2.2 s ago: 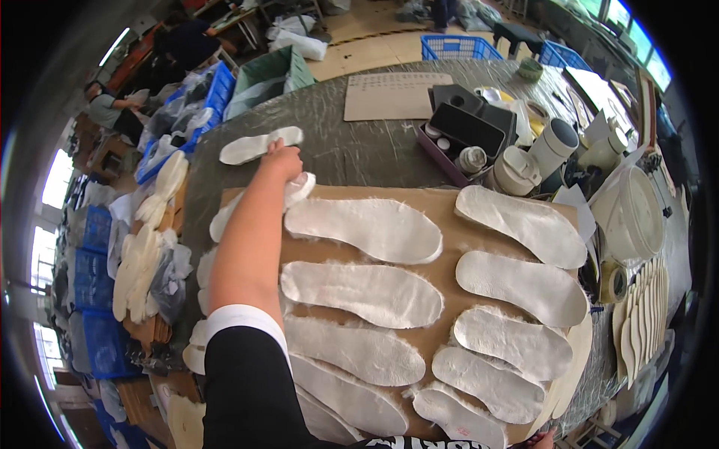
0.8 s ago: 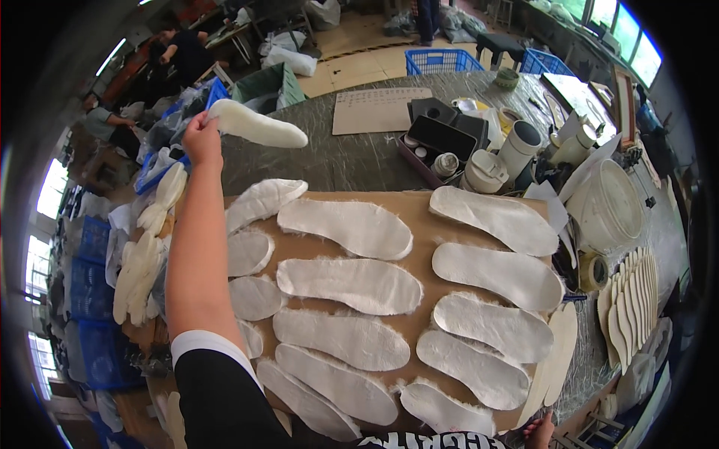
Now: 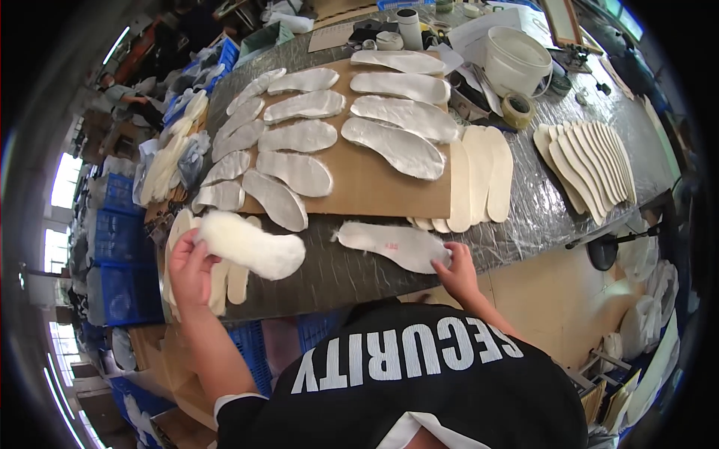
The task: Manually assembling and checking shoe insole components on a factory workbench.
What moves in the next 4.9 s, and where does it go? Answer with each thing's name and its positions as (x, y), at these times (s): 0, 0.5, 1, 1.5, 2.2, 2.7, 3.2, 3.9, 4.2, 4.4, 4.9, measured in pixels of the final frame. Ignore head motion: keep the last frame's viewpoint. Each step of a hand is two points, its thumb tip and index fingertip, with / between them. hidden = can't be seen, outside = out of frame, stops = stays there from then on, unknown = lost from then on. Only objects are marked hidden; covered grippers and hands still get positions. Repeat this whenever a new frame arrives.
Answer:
white fleece insole: (252, 247) (274, 270) (274, 285) (297, 289) (323, 280) (319, 286) stops
cardboard sheet holding insoles: (337, 137) (337, 137) (337, 137) (337, 137) (337, 137) (337, 137) (337, 130) (306, 114) (281, 118) (283, 122) (314, 138)
left hand: (197, 240)/(197, 227) (238, 284)/(235, 276) (250, 307)/(251, 298) (260, 305)/(268, 305) (264, 284)/(268, 283) (279, 261)/(280, 262) (345, 210)/(355, 214) (297, 206)/(310, 193) (284, 205)/(299, 188) (284, 212)/(295, 193) (333, 224)/(331, 209)
right hand: (438, 261)/(449, 248) (446, 257)/(457, 243) (433, 259)/(438, 250) (374, 280)/(379, 270) (373, 275)/(374, 275) (406, 264)/(408, 265) (439, 209)/(443, 201) (403, 218)/(406, 196) (399, 216)/(395, 198) (406, 170)/(403, 161) (436, 93)/(411, 95)

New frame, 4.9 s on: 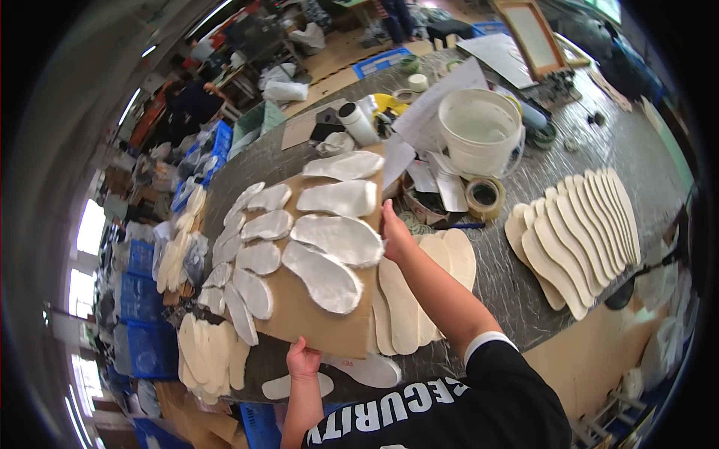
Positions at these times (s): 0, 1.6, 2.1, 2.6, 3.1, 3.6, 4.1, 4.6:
cardboard sheet holding insoles: (288, 247) (299, 243) (302, 238) (311, 242) (301, 244) (297, 244) (295, 234) (310, 241)
left hand: (297, 339)/(298, 323) (354, 307)/(363, 303) (356, 303)/(369, 301) (348, 302)/(360, 302) (319, 307)/(327, 300) (317, 312)/(323, 301) (354, 302)/(367, 300) (337, 326)/(345, 326)

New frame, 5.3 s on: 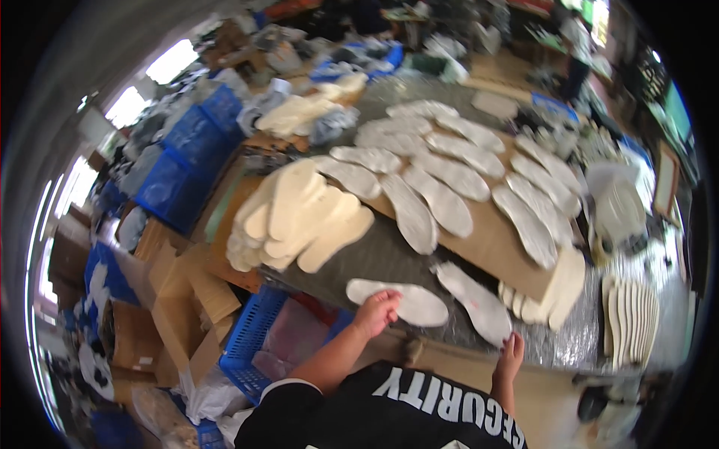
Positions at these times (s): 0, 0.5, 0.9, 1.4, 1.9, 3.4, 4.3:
beige felt insole marked 6: (570, 290) (570, 290) (570, 290) (564, 294) (581, 312) (547, 358) (509, 327)
left hand: (396, 298)/(399, 298) (375, 314)/(375, 310) (416, 320)/(421, 317) (490, 334)/(505, 327) (513, 324)/(518, 314) (470, 311)/(480, 304) (480, 303)/(480, 304)
right hand: (510, 338)/(510, 333) (494, 363)/(496, 358) (502, 340)/(505, 337) (541, 320)/(549, 326) (579, 336)/(580, 339) (483, 380)/(489, 369) (452, 367)/(453, 357)

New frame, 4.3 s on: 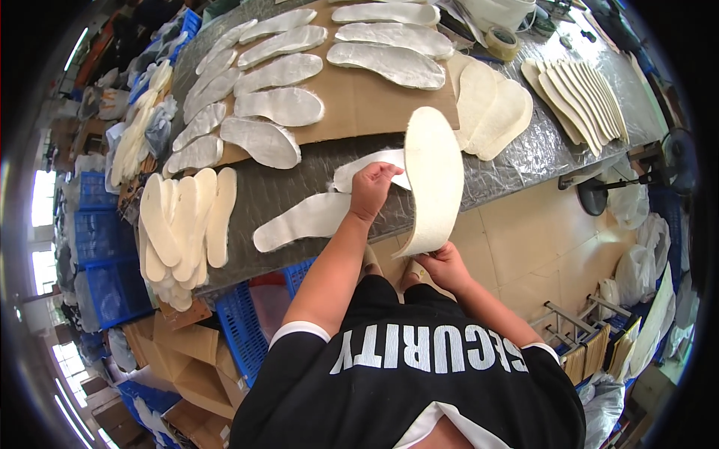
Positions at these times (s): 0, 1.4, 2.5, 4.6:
white fleece insole with red stamp: (373, 167) (402, 167) stops
beige felt insole marked 6: (434, 182) (268, 224) (250, 215) (305, 230)
left hand: (395, 172)/(396, 173) (279, 269)/(261, 221) (223, 235)/(261, 218) (299, 272)/(297, 225)
right hand: (412, 257)/(405, 246) (313, 281)/(300, 264) (381, 183)/(371, 174) (346, 256)/(339, 241)

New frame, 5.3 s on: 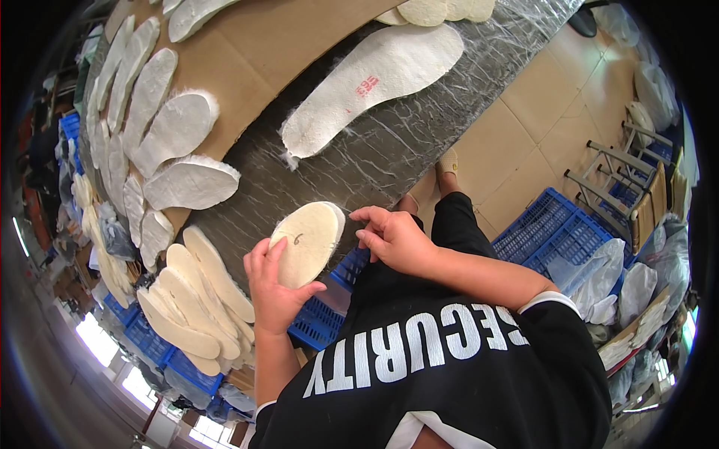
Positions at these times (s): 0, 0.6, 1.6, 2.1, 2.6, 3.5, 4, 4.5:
white fleece insole: (339, 222) hidden hidden hidden hidden (261, 243) (253, 244) (248, 241)
beige felt insole marked 6: (298, 254) hidden (301, 249) (304, 249) (302, 248) (313, 248) (310, 245) (307, 244)
right hand: (358, 237)/(352, 221) (361, 233)/(347, 219) (359, 235)/(356, 218) (366, 274)/(345, 262) (359, 273)/(339, 259) (360, 257)/(309, 219) (367, 253)/(321, 200) (356, 259)/(294, 208)

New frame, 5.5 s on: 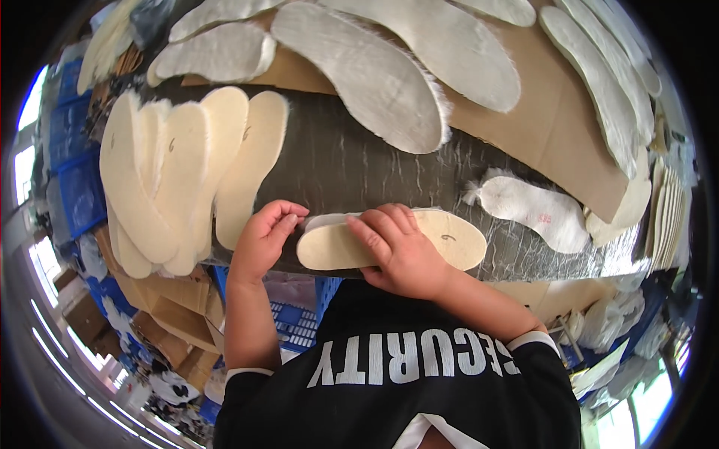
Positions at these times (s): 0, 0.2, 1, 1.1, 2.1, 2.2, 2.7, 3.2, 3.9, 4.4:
white fleece insole: (343, 217) (336, 218) (334, 216) (337, 216) (344, 221) (344, 219) (337, 219) (330, 223) (353, 229) (378, 232)
beige felt insole marked 6: (388, 240) (386, 239) (379, 234) (380, 234) (384, 237) (385, 237) (374, 234) (378, 233) (374, 245) (390, 216)
left hand: (298, 218)/(307, 214) (307, 235)/(312, 229) (322, 225)/(328, 228) (324, 224)/(331, 227) (321, 243)/(324, 246) (322, 244)/(323, 246) (323, 244)/(315, 246) (324, 242)/(311, 242) (325, 256)/(315, 247) (331, 264)/(278, 223)
right hand: (371, 268)/(349, 219) (377, 267)/(355, 217) (403, 256)/(373, 206) (404, 254)/(375, 205) (397, 250)/(372, 211) (395, 250)/(372, 211) (357, 241)/(341, 201) (345, 236)/(341, 223) (371, 245)/(368, 225) (361, 191)/(361, 205)

